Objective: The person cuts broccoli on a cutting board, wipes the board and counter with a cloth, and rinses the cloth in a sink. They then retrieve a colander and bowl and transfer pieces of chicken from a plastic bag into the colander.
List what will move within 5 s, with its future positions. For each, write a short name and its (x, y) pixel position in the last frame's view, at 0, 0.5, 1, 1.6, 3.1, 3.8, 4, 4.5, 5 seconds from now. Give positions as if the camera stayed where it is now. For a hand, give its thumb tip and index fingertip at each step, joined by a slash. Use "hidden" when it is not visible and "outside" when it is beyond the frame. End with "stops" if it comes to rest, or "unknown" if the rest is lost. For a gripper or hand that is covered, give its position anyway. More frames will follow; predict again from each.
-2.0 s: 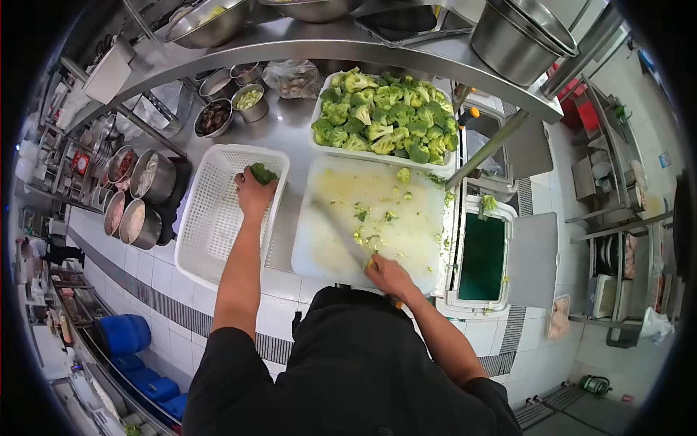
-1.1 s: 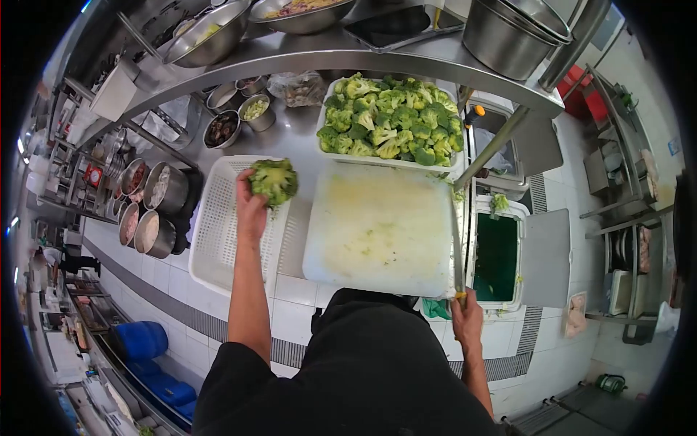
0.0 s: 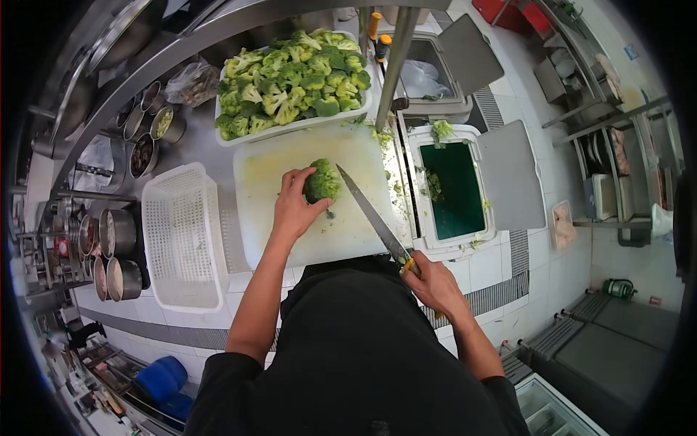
broccoli head: (321, 182) (323, 180) (294, 185) (292, 187) (305, 189) (293, 198) (293, 196) (295, 196) (337, 177)
cut broccoli half: hidden hidden hidden hidden hidden (335, 173) (362, 170) hidden hidden
long knife with yellow handle: (378, 223) (364, 205) (384, 194) (388, 215) (329, 213) (339, 209) (361, 211) (390, 214) (443, 213)
left hand: (326, 203)/(311, 169) (333, 197)/(311, 171) (280, 198)/(275, 182) (284, 199)/(267, 179) (306, 198)/(291, 181) (271, 199)/(262, 186) (285, 209)/(273, 192) (295, 203)/(279, 184) (328, 183)/(330, 170)
right hand: (407, 272)/(414, 262) (388, 248)/(396, 243) (397, 231)/(405, 226) (399, 255)/(408, 251) (365, 253)/(375, 245) (360, 243)/(370, 239) (375, 244)/(385, 242) (402, 251)/(410, 247) (439, 252)/(440, 253)

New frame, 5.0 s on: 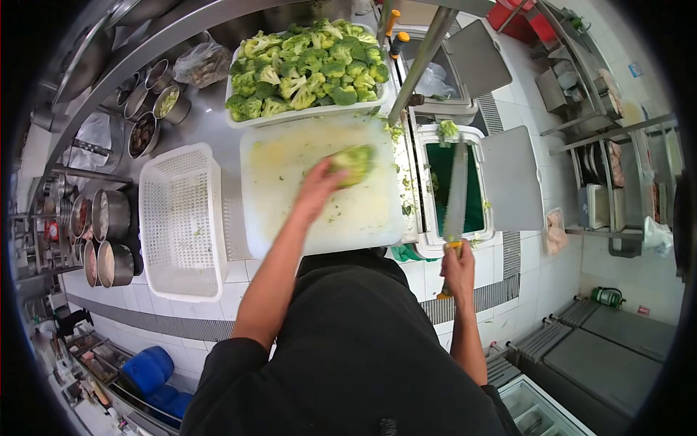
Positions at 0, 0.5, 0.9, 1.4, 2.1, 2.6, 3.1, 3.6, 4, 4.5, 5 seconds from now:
long knife with yellow handle: (455, 207) (435, 216) (427, 213) (427, 161) stops
empty white perforated basket: (182, 222) (182, 222) (182, 222) (202, 219) (541, 225) (585, 254) (591, 249) (593, 209) (602, 206) (602, 206) hidden
left hand: (344, 171)/(344, 159) (307, 221)/(306, 212) (188, 265)/(160, 268) (202, 301)/(197, 286) (532, 282)/(531, 260) (581, 272)/(582, 258) (549, 223)/(544, 218) (559, 236)/(550, 233) (575, 235)/(566, 230) (491, 330)/(486, 326) (464, 356)/(457, 355)
right hand: (447, 246)/(448, 247) (438, 246)/(443, 246) (434, 195)/(439, 190) (447, 278)/(450, 277) (509, 339)/(503, 337) (581, 292)/(575, 289) (592, 273)/(588, 270) (599, 226)/(594, 226) (586, 214)/(584, 215) (645, 298)/(645, 295) (602, 413)/(602, 415)

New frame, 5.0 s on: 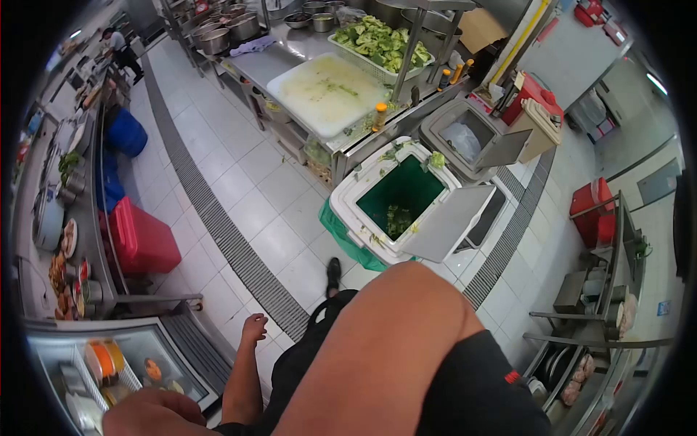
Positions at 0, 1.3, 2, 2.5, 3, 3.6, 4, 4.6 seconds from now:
white basket of broccoli florets: (381, 46) (381, 46) (381, 46) (381, 46) (381, 46) (381, 46) (371, 54) (359, 37)
left hand: (266, 319)/(264, 315) (278, 59)/(280, 60) (330, 32)/(337, 38) (299, 46)/(302, 49) (252, 52)/(257, 53) (322, 36)/(329, 36) (335, 40)/(344, 39) (317, 29)/(325, 27)
right hand: outside (383, 82)/(385, 89) (352, 2)/(356, 6) unknown

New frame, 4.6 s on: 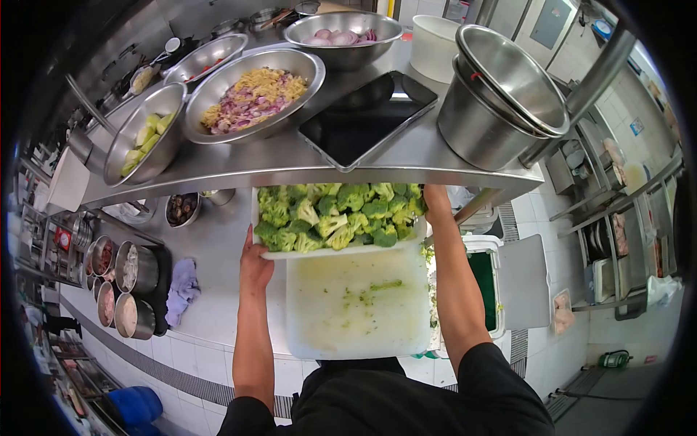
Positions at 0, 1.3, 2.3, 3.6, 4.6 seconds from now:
white basket of broccoli florets: (339, 216) outside hidden hidden hidden
purple cloth: (182, 290) (182, 290) hidden (190, 265) (193, 368)
left hand: (266, 249)/(257, 221) outside/(143, 431) unknown

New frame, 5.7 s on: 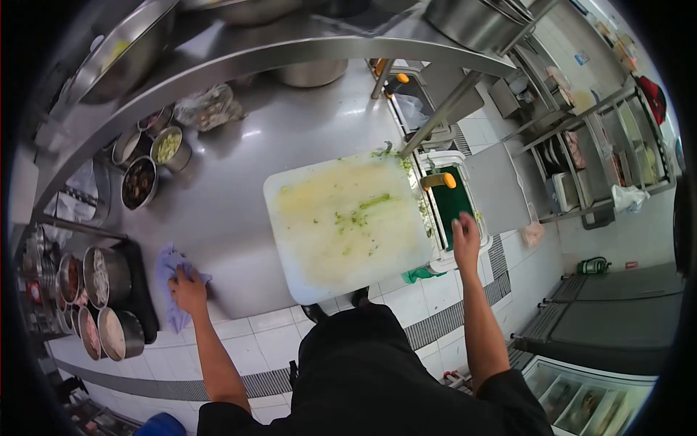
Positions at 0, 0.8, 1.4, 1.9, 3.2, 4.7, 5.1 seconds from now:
long knife with yellow handle: (439, 181) (438, 169) (440, 167) (440, 166) (445, 152) (437, 154) (437, 154)
purple cloth: (176, 283) (271, 154) (347, 108) (204, 180) (413, 116) (322, 182) (298, 217)
left hand: (193, 274)/(177, 267) (288, 149)/(282, 151) (315, 85)/(326, 82) (224, 174)/(206, 173) (406, 101)/(406, 97) (319, 175)/(317, 163) (326, 225)/(311, 209)
right hand: (456, 222)/(461, 213) (443, 173)/(443, 167) (442, 172)/(444, 166) (441, 172)/(442, 165) (440, 161)/(440, 154) (455, 349)/(453, 351) (469, 311)/(466, 313)

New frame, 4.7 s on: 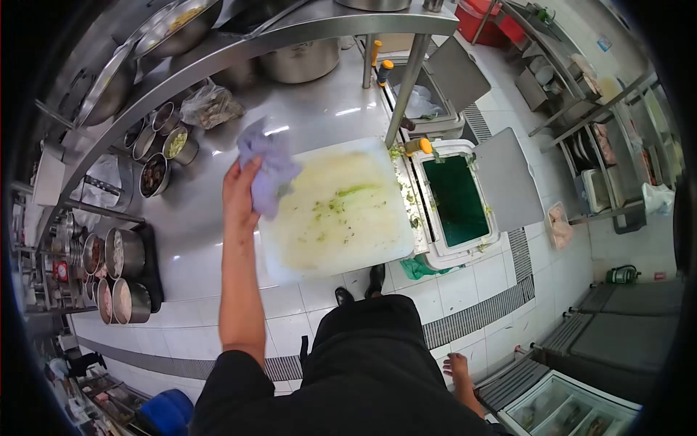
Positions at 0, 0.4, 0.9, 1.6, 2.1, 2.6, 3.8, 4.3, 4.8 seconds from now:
purple cloth: (268, 167) (276, 203) (458, 197) (246, 262) (285, 241) (478, 249) (401, 155) (399, 159) (474, 270)
left hand: (261, 160)/(266, 150) (304, 211)/(289, 196) (444, 175)/(441, 169) (257, 278)/(253, 267) (286, 261)/(275, 247) (463, 283)/(469, 256) (249, 330)/(252, 328) (233, 346)/(236, 347) (246, 332)/(250, 334)
right hand: (449, 354)/(447, 356) (464, 314)/(462, 316) (456, 316)/(453, 316) (454, 308)/(452, 310) (450, 310)/(449, 311) (476, 251)/(470, 243) (410, 167)/(407, 163) (411, 162)/(403, 146) (478, 250)/(485, 249)

